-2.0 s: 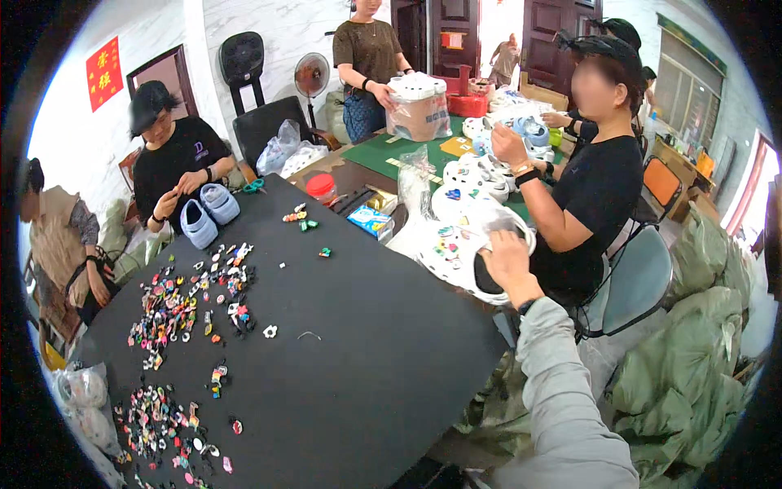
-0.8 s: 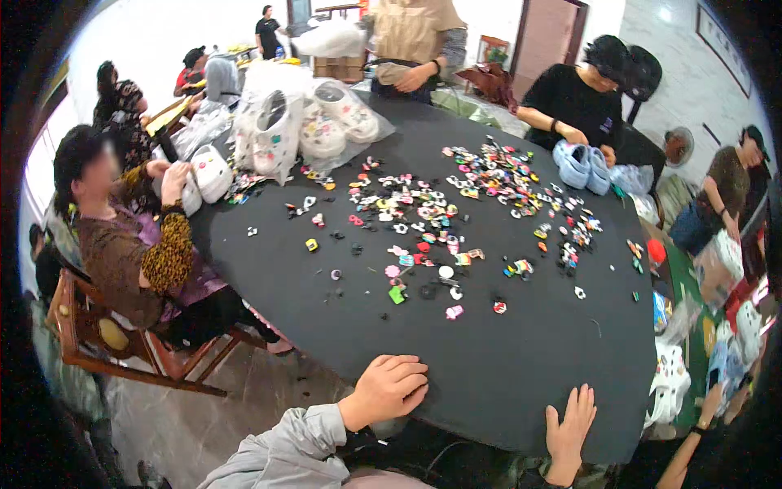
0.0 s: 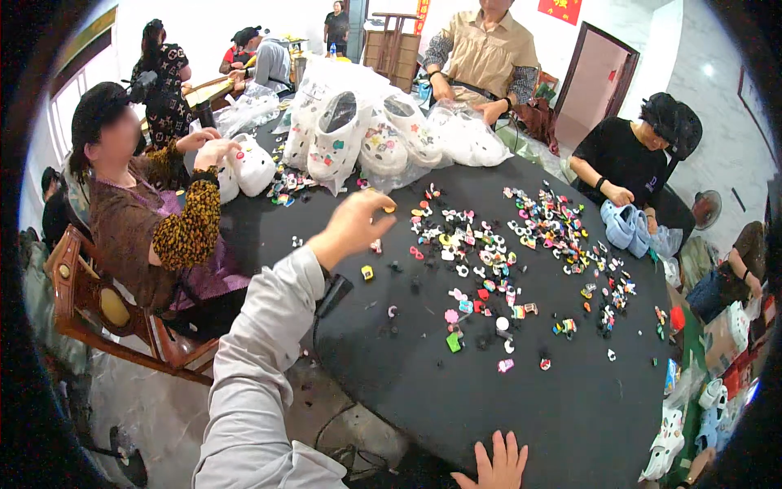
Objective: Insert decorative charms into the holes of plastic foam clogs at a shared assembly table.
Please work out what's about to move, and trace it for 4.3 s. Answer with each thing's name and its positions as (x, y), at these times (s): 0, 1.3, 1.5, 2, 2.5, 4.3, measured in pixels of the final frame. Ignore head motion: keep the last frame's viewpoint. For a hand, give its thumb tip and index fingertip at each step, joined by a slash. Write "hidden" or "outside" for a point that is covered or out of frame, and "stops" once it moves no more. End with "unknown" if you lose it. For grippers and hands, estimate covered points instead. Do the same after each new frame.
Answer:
clear plastic shoe bag: (328, 120) (339, 86) (424, 82) (605, 444) (601, 442) (589, 431)
white clog with green shirt charm: (335, 141) hidden hidden (576, 443) (577, 450) (564, 464)
white clog with pastel charms: (303, 128) hidden hidden (603, 399) (607, 401) (611, 409)
left hand: (390, 222)/(389, 208) (301, 124)/(293, 124) (323, 128)/(329, 107) (534, 452)/(555, 437) (517, 449)/(574, 424) (492, 362)/(494, 355)
right hand: (459, 476)/(481, 444) (450, 470)/(470, 442) (452, 467)/(472, 444) outside (602, 479)/(620, 462) (608, 473)/(615, 462)

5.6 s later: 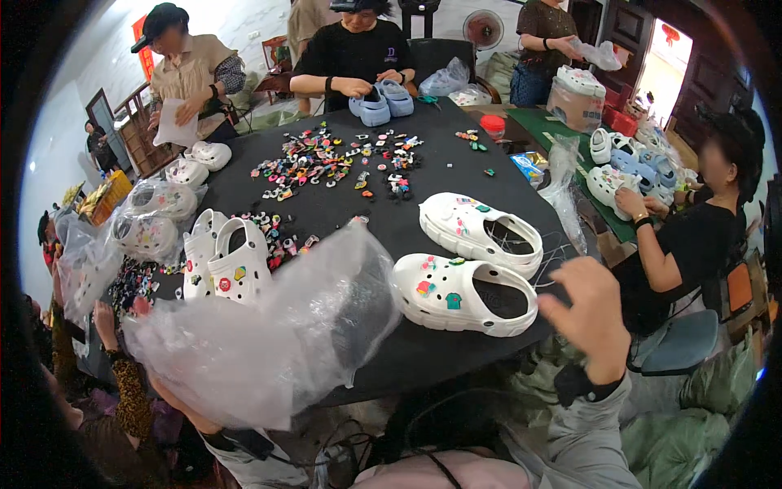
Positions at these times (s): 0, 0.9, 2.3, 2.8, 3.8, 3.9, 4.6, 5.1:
clear plastic shoe bag: (269, 330) (361, 400) (410, 342) (334, 288) (517, 295) (518, 295) (490, 288) (470, 279)
white clog with green shirt charm: (464, 295) (464, 295) (464, 295) (464, 295) (463, 295) (465, 295) (460, 287) (447, 285)
left hand: (164, 349)/(154, 321) (373, 406)/(384, 388) (418, 411)/(398, 344) (311, 289)/(308, 276) (409, 310)/(393, 275) (407, 311)/(391, 273) (409, 297)/(388, 265) (408, 305)/(385, 268)
right hand: (529, 322)/(551, 280) (381, 390)/(370, 370) (391, 397)/(387, 353) (368, 386)/(370, 337) (544, 306)/(533, 281) (544, 308)/(530, 286) (498, 285)/(493, 272) (481, 287)/(485, 284)

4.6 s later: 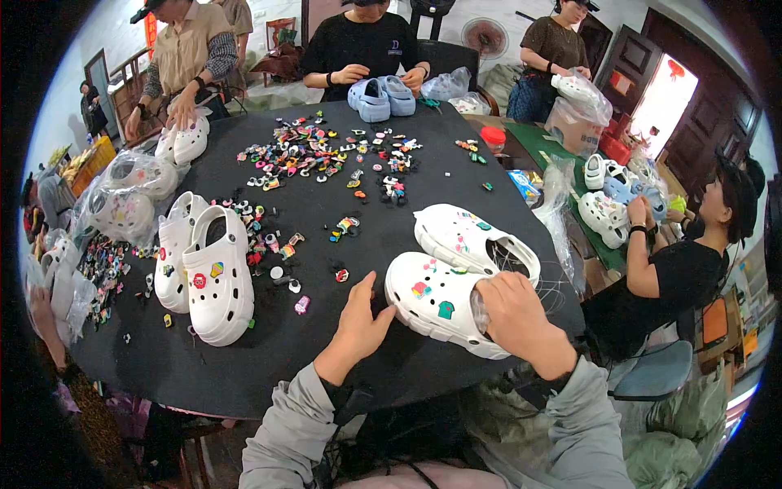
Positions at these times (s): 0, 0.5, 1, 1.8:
clear plastic shoe bag: (481, 311) (461, 298) (468, 303) (468, 303)
left hand: (392, 310)/(372, 274) (391, 318)/(370, 277) (416, 337)/(378, 289) (400, 244)/(398, 235)
right hand: (488, 306)/(484, 293) (470, 306)/(474, 304) (491, 282)/(493, 274) (499, 299)/(499, 289)

